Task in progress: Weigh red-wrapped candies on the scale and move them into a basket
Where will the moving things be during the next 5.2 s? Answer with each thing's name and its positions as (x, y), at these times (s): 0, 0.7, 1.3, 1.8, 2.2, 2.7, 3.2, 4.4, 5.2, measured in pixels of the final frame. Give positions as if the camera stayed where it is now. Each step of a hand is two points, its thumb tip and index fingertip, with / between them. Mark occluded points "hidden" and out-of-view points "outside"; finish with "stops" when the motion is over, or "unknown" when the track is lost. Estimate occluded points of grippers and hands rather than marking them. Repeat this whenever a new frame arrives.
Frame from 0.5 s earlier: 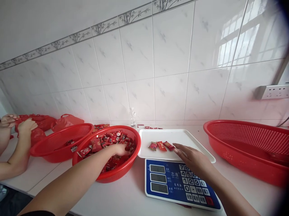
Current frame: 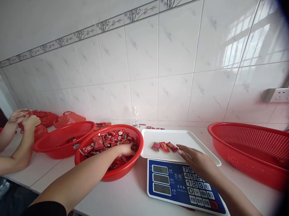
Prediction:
handful of dark red candy packets: hidden hidden hidden hidden hidden (127, 140) (156, 134) (167, 147) (167, 147)
left hand: (138, 157)/(135, 144) (136, 159)/(134, 144) (137, 160)/(134, 145) (134, 165)/(136, 155) (133, 156)/(133, 147) (132, 146)/(131, 138) (159, 141)/(157, 132) (134, 165)/(133, 163) (127, 164)/(135, 160)

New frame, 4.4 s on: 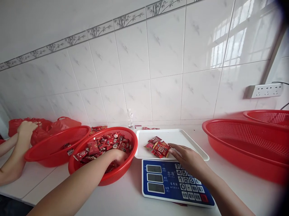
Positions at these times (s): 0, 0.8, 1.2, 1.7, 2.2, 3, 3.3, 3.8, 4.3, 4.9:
handful of dark red candy packets: (158, 146) (158, 146) (158, 146) (158, 146) (155, 143) (153, 136) (182, 125) hidden hidden hidden
small orange-red candy: hidden hidden (139, 141) (154, 145) (154, 145) (154, 145) (154, 145) (154, 145) (154, 144) hidden
left hand: (129, 167)/(128, 165) (121, 167)/(129, 162) (138, 148)/(141, 143) (144, 141)/(145, 133) (141, 157)/(138, 139) stops
right hand: (170, 149)/(168, 145) (171, 149)/(167, 145) (170, 149)/(167, 145) (170, 150)/(166, 145) (150, 154)/(149, 139) (155, 130)/(153, 131) (186, 120)/(184, 121) (236, 131)/(243, 136) (154, 146)/(152, 134) (184, 123)/(186, 126)

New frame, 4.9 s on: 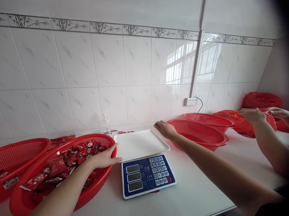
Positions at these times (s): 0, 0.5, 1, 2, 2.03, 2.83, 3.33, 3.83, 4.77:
left hand: (121, 158)/(117, 144) (120, 153)/(116, 145) (94, 184)/(95, 171) (100, 175)/(102, 172) (99, 174)/(101, 172) (123, 139)/(122, 139) (101, 179)/(104, 159) unknown
right hand: (154, 125)/(155, 127) (168, 128)/(169, 126) (138, 147)/(136, 145) stops

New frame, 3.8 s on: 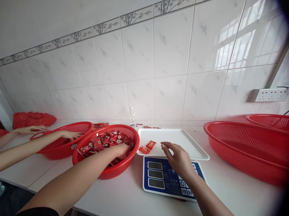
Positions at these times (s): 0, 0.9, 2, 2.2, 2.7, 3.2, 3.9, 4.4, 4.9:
bunch of red-wrapped candies: hidden (150, 143) (157, 143) (157, 143) (157, 143) (157, 143) (157, 143) (159, 142) (169, 144)
right hand: (163, 146)/(160, 145) (164, 145)/(161, 144) (162, 148)/(160, 146) (162, 148)/(160, 147) (163, 147)/(161, 148) (167, 144)/(164, 144) (168, 143)/(166, 142) (162, 149)/(164, 154) (178, 142)/(172, 138)

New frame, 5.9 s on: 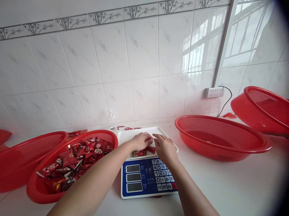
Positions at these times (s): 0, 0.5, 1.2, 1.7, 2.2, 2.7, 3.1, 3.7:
bunch of red-wrapped candies: (145, 149) (141, 145) (140, 145) (140, 145) (140, 145) (140, 145) (140, 145) (143, 141)
left hand: (153, 139)/(154, 137) (137, 155)/(141, 141) (118, 142)/(125, 134) (101, 172)/(105, 168) unknown
right hand: (156, 138)/(152, 135) (148, 143)/(146, 144) (146, 146)/(146, 147) (148, 147)/(145, 142) (149, 140)/(146, 139) (149, 141)/(147, 141) (149, 141)/(147, 142) (140, 151)/(135, 136)

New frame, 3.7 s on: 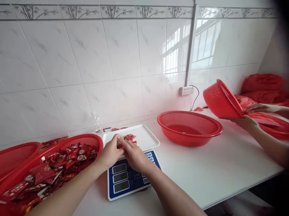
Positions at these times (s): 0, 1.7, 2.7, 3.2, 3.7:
bunch of red-wrapped candies: (128, 140) (177, 129) stops
few red and gold candies: hidden hidden (132, 144) (123, 137) (84, 152)
left hand: (125, 146)/(124, 140) (174, 115)/(171, 116) (133, 150)/(135, 143) (130, 139)/(130, 137) (89, 157)/(87, 154)
right hand: (124, 150)/(119, 137) (135, 143)/(130, 138) (135, 143)/(130, 137) (128, 145)/(132, 127) (126, 144)/(128, 132)

